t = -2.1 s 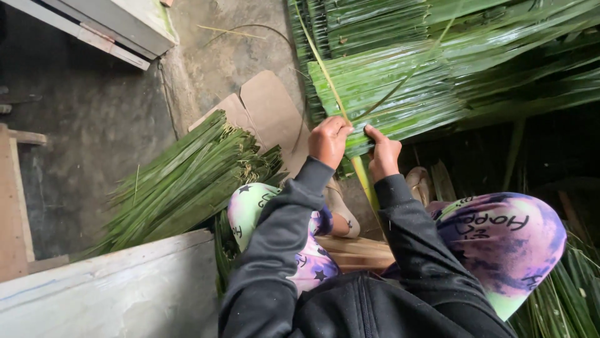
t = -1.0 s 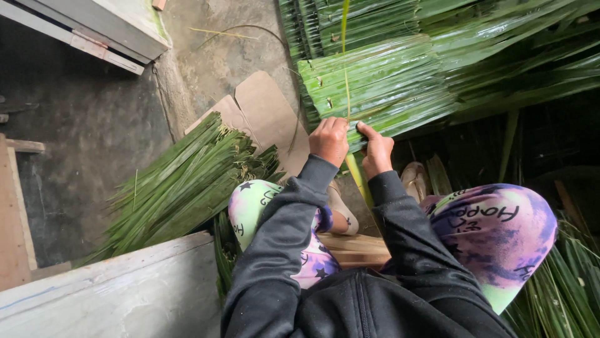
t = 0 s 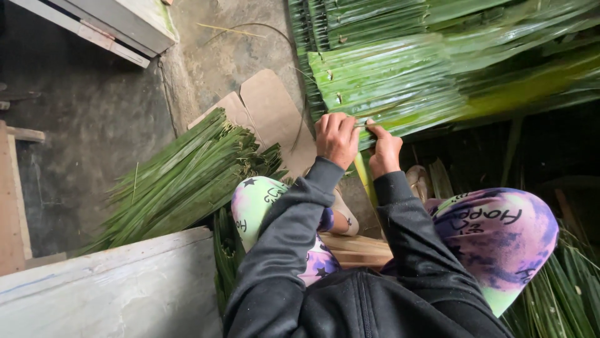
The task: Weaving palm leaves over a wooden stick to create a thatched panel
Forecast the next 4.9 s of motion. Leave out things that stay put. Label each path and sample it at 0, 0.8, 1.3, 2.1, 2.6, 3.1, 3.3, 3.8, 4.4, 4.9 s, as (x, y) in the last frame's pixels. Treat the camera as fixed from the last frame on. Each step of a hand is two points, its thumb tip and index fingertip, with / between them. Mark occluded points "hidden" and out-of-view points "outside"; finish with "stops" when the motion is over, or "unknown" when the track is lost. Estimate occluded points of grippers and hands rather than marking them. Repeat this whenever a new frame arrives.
palm thatch panel on a stick: (389, 88) (389, 92) (390, 91) (384, 93) (384, 91) (383, 91) (382, 89) (381, 91) (396, 92) (404, 94)
thin binding strip: (375, 115) (423, 84) (393, 97) (364, 85) (370, 72) (369, 70) (372, 65) (362, 67) (326, 80) (262, 134)
left hand: (360, 124)/(355, 122) (339, 141)/(346, 141) (339, 158)/(344, 154) (343, 160)/(344, 159) (347, 158)/(348, 145) (352, 155)/(349, 139) (351, 156)/(350, 140) (351, 154)/(354, 144) (362, 129)/(360, 132) (226, 120)/(205, 110)
right hand: (366, 120)/(377, 127) (368, 119)/(379, 126) (370, 117)/(378, 125) (366, 118)/(372, 124) (367, 118)/(373, 125) (369, 118)/(373, 124) (369, 117)/(372, 124) (368, 119)/(375, 124) (372, 123)/(382, 129) (377, 126)/(383, 133)

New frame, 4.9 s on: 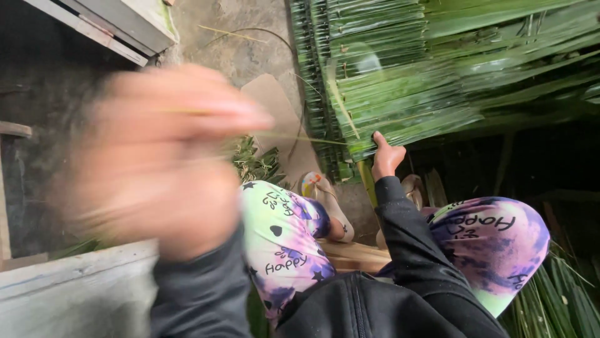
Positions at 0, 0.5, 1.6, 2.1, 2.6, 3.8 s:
palm thatch panel on a stick: (405, 105) (400, 103) (394, 105) stops
thin binding strip: (291, 138) hidden (374, 112) (407, 79) (392, 189) (389, 194)

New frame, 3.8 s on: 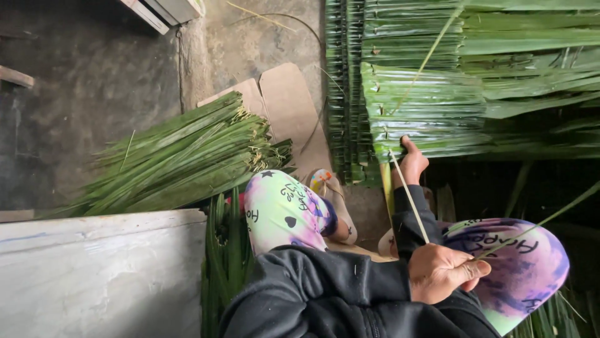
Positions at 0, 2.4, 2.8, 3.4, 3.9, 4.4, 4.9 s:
palm thatch panel on a stick: (427, 113) hidden (410, 106) (410, 106) (410, 106) (421, 117) (431, 99)
thin binding strip: (410, 199) hidden (455, 124) stops
layered broad palm leaves: hidden hidden (192, 174) (309, 186) (367, 153) (399, 178) (356, 175)
left hand: (485, 265)/(460, 292) (240, 179)/(226, 162) (229, 158)/(228, 157) (442, 214)/(460, 211) (433, 179)/(446, 169) (373, 167)/(379, 164) (377, 170)/(379, 163)

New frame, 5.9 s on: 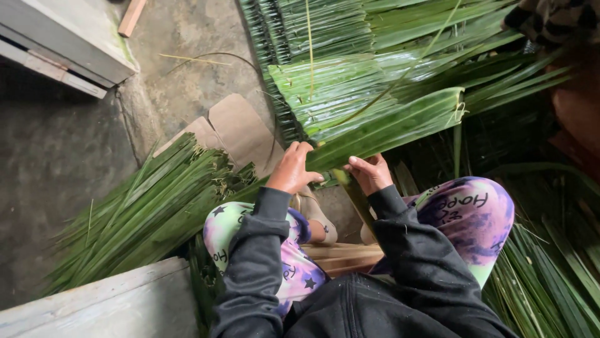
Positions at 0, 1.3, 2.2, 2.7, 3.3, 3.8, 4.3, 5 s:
layered broad palm leaves: (342, 153) (345, 154) (352, 151) (340, 167) (332, 164) (340, 165) (328, 165) (340, 163)
narrow palm leaf: hidden hidden (387, 116) (244, 125) (66, 137) (191, 195) (208, 180) (208, 180)
left hand: (321, 180)/(312, 154) (330, 179)/(325, 157) (338, 175)/(324, 157) (225, 149)/(235, 142) (96, 129)/(98, 128) (227, 176)/(226, 178) (261, 154)/(259, 155) (311, 159)/(320, 146)
right hand: (350, 160)/(358, 145) (361, 160)/(360, 148) (356, 160)/(358, 150) (372, 157)/(379, 150) (384, 154)/(378, 150) (397, 154)/(392, 152) (378, 148)/(376, 151) (367, 149)/(364, 142)

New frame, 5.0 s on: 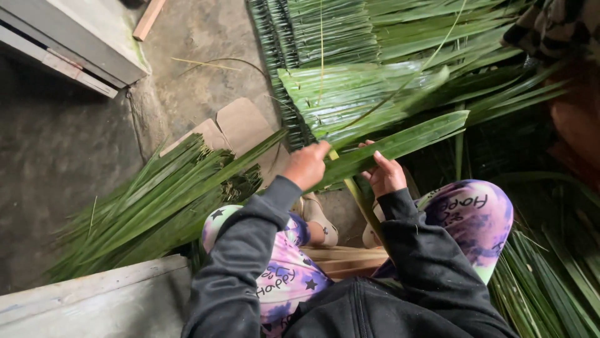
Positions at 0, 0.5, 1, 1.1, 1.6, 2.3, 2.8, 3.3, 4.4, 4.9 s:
layered broad palm leaves: (347, 164) (340, 156) (340, 156) (340, 156) (335, 161) (307, 175) (311, 173) (319, 170) stops
left hand: (318, 160)/(327, 148) (324, 156)/(326, 142) (323, 157)/(325, 145) (323, 157)/(326, 145) (322, 163)/(322, 150) (309, 163)/(307, 157) (314, 168)/(310, 160) (314, 171)/(313, 156) (310, 172)/(312, 155) (310, 171)/(301, 154)
right hand: (375, 151)/(371, 144) (370, 150)/(371, 150) (366, 152)/(364, 150) (366, 152)/(364, 151) (364, 153)/(370, 155) (372, 146)/(376, 153) (367, 146)/(372, 152) (361, 145)/(365, 153) (338, 154)/(343, 160) (342, 157)/(351, 163)

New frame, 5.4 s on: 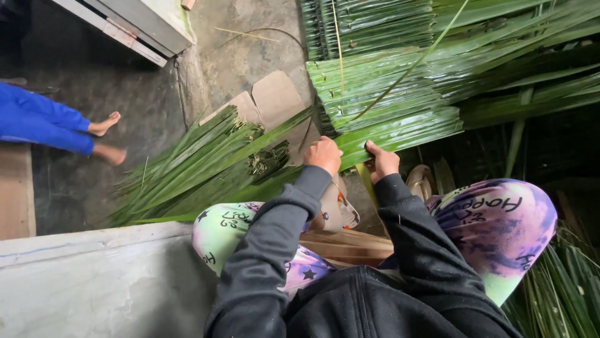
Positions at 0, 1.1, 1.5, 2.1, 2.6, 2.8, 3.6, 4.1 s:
palm thatch panel on a stick: (377, 86) (377, 86) (377, 86) (377, 86) (377, 86) (377, 86) (363, 68) (360, 64)
layered broad palm leaves: (361, 146) (390, 134) (396, 131) (402, 121) (401, 120) (401, 119) (406, 134) (404, 136)
left hand: (338, 152)/(322, 144) (356, 137)/(345, 138) (363, 134)/(353, 133) (361, 126)/(359, 129) (361, 126)/(359, 126) (362, 125)/(360, 125) (336, 91)/(329, 107) (332, 95)/(328, 96)
right hand: (366, 139)/(376, 146) (366, 135)/(375, 141) (379, 133)/(384, 147) (419, 102)/(407, 100) (416, 101)/(401, 99) (414, 101)/(399, 96) (418, 116)/(413, 123) (418, 120)/(418, 125)

